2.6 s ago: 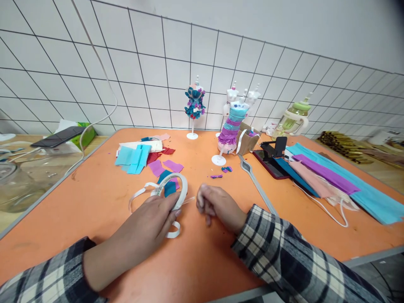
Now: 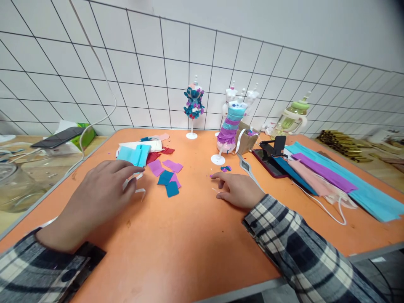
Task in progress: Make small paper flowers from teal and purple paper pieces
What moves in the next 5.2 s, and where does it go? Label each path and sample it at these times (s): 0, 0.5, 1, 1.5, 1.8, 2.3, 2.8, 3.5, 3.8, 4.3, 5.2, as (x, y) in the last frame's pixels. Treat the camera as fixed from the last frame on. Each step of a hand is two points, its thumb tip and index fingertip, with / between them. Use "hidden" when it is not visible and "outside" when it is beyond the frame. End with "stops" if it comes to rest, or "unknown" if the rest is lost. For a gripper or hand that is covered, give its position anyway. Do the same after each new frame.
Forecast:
purple paper piece: (176, 181) (184, 188) (174, 189) (179, 195) (184, 197) (185, 202) (186, 201) (186, 200) (186, 202) (186, 205) (186, 209)
teal paper piece: (172, 189) (182, 200) (185, 216) (198, 188) stops
teal paper piece: (165, 178) (175, 186) (167, 178) (171, 184) (177, 184) (164, 177) stops
left hand: (137, 176)/(141, 171) (172, 207)/(180, 204) (164, 197)/(171, 186) (165, 202)/(175, 200) (172, 208)/(182, 204) (180, 210)/(180, 209) (182, 213)/(184, 217) (183, 213)/(182, 216) stops
right hand: (219, 195)/(212, 179) (209, 187)/(203, 186) (195, 220)/(194, 222) (198, 198)/(199, 197) (184, 217)/(183, 213) (190, 209)/(189, 207) (187, 215)/(191, 216) (188, 213)/(190, 215) (187, 212)/(189, 213) (188, 211)/(187, 210) (189, 209)/(191, 212)

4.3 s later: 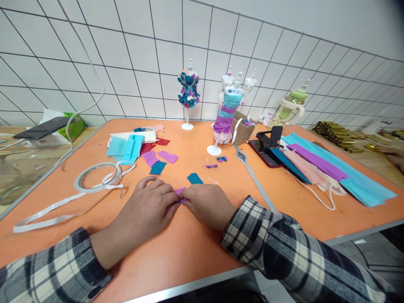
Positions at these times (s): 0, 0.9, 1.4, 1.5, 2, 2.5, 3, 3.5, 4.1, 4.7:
purple paper piece: (181, 194) (181, 199) (180, 198) (182, 199) (182, 201) (182, 201) (181, 202) (182, 203) (186, 205) (186, 203)
teal paper piece: (194, 178) (194, 178) (194, 178) (194, 178) (194, 178) (194, 178) (194, 178) (194, 178) (188, 183) (180, 190)
right hand: (183, 200)/(182, 199) (184, 199)/(187, 202) (185, 199)/(188, 202) (184, 199)/(187, 201) (180, 202)/(185, 204) (183, 200)/(184, 202) (183, 200)/(183, 200) (182, 202)/(187, 204) (193, 186)/(192, 189) (185, 194)/(182, 197)

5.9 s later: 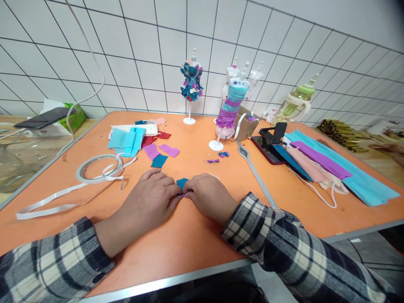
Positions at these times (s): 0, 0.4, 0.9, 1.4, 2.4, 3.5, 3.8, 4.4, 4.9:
teal paper piece: (182, 183) (182, 184) (182, 184) (182, 186) (184, 191) (183, 189) (183, 190) (186, 190) (179, 192)
left hand: (181, 194)/(179, 198) (180, 194)/(176, 198) (180, 193)/(178, 196) (180, 194)/(176, 199) (181, 192)/(178, 197) (179, 193)/(176, 198) (179, 193)/(176, 197) (179, 192)/(178, 196) (184, 199)/(185, 186)

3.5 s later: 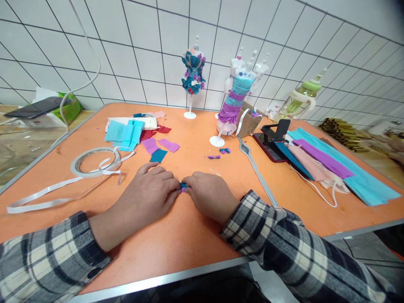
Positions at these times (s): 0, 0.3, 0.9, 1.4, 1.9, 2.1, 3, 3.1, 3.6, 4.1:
purple paper piece: (184, 190) (184, 190) (184, 190) (178, 193) (181, 191) (182, 188) (168, 168) (165, 166) stops
teal paper piece: (183, 185) (183, 186) (186, 186) (178, 188) hidden hidden (165, 173) (163, 170) stops
small thin strip of tape: (215, 173) (215, 173) (215, 173) (215, 173) (215, 173) hidden hidden hidden (212, 170) (208, 162)
left hand: (179, 189)/(175, 194) (178, 189)/(176, 193) (178, 188)/(178, 192) (183, 196)/(185, 182) (178, 190)/(178, 197) (178, 188)/(175, 195) (164, 170)/(168, 173) (162, 168)/(164, 171) (163, 166)/(161, 169) (166, 165)/(163, 171)
right hand: (187, 187)/(186, 186) (186, 187)/(188, 191) (187, 186)/(185, 186) (186, 190)/(186, 189) (185, 190)/(186, 193) (179, 194)/(176, 179) (202, 163)/(200, 158) (215, 159)/(214, 163) (216, 171)/(214, 173) (211, 167)/(208, 169)

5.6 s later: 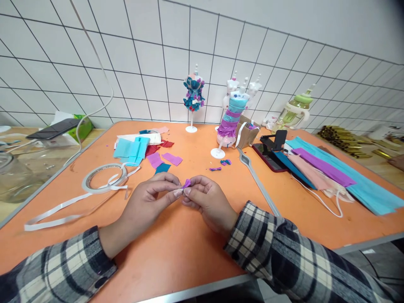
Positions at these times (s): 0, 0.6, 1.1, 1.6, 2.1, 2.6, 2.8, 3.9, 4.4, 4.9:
purple paper piece: (186, 184) (187, 183) (184, 219) (184, 210) (192, 209) (192, 208) (191, 209) (188, 218) (187, 213) (186, 203)
teal paper piece: hidden hidden (183, 215) (183, 207) (191, 207) (190, 206) (190, 207) (187, 214) (185, 210) (184, 201)
small thin strip of tape: (181, 192) (183, 189) hidden hidden hidden hidden hidden (183, 218) (182, 212) (181, 203)
left hand: (183, 190)/(183, 197) (183, 188)/(184, 194) (170, 205)/(185, 214) (164, 209)/(180, 212) (179, 202)/(185, 210) (184, 204)/(186, 208) (183, 199)/(178, 206) (188, 215)/(182, 225) (182, 211)/(181, 221) (181, 202)/(180, 211)
right hand: (180, 189)/(188, 187) (184, 187)/(188, 185) (184, 217)/(181, 203) (185, 199)/(179, 197) (188, 195)/(181, 191) (188, 195)/(191, 200) (189, 194)/(192, 202) (181, 219)/(183, 212) (195, 191)/(181, 191) (181, 209)/(182, 198)

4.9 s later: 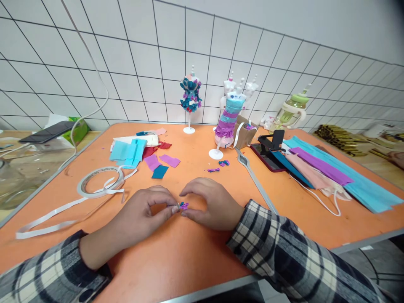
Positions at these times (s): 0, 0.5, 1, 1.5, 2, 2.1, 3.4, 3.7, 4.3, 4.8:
purple paper piece: (184, 206) (185, 207) (179, 209) (178, 208) (185, 191) (182, 195) (178, 172) (182, 193) (188, 189) (186, 188)
teal paper piece: (182, 204) (182, 205) (178, 212) (174, 212) (181, 190) (178, 193) (177, 173) (182, 195) (184, 195) (185, 192)
small thin strip of tape: (179, 206) (180, 205) hidden hidden hidden hidden hidden hidden hidden (183, 195)
left hand: (179, 205)/(179, 214) (181, 207)/(179, 216) (180, 210)/(177, 219) (178, 206)/(174, 216) (182, 200)/(181, 196) (183, 200)/(181, 201) (181, 199)/(178, 178) (183, 199)/(178, 200) (184, 200)/(181, 206) (181, 198)/(178, 204)
right hand: (179, 213)/(180, 200) (180, 212)/(182, 207) (179, 206)/(180, 207) (178, 218)/(174, 204) (185, 194)/(188, 192) (183, 197)/(188, 190) (189, 188)/(191, 186) (181, 203)/(184, 182) (185, 193)/(189, 175) (183, 197)/(185, 199)

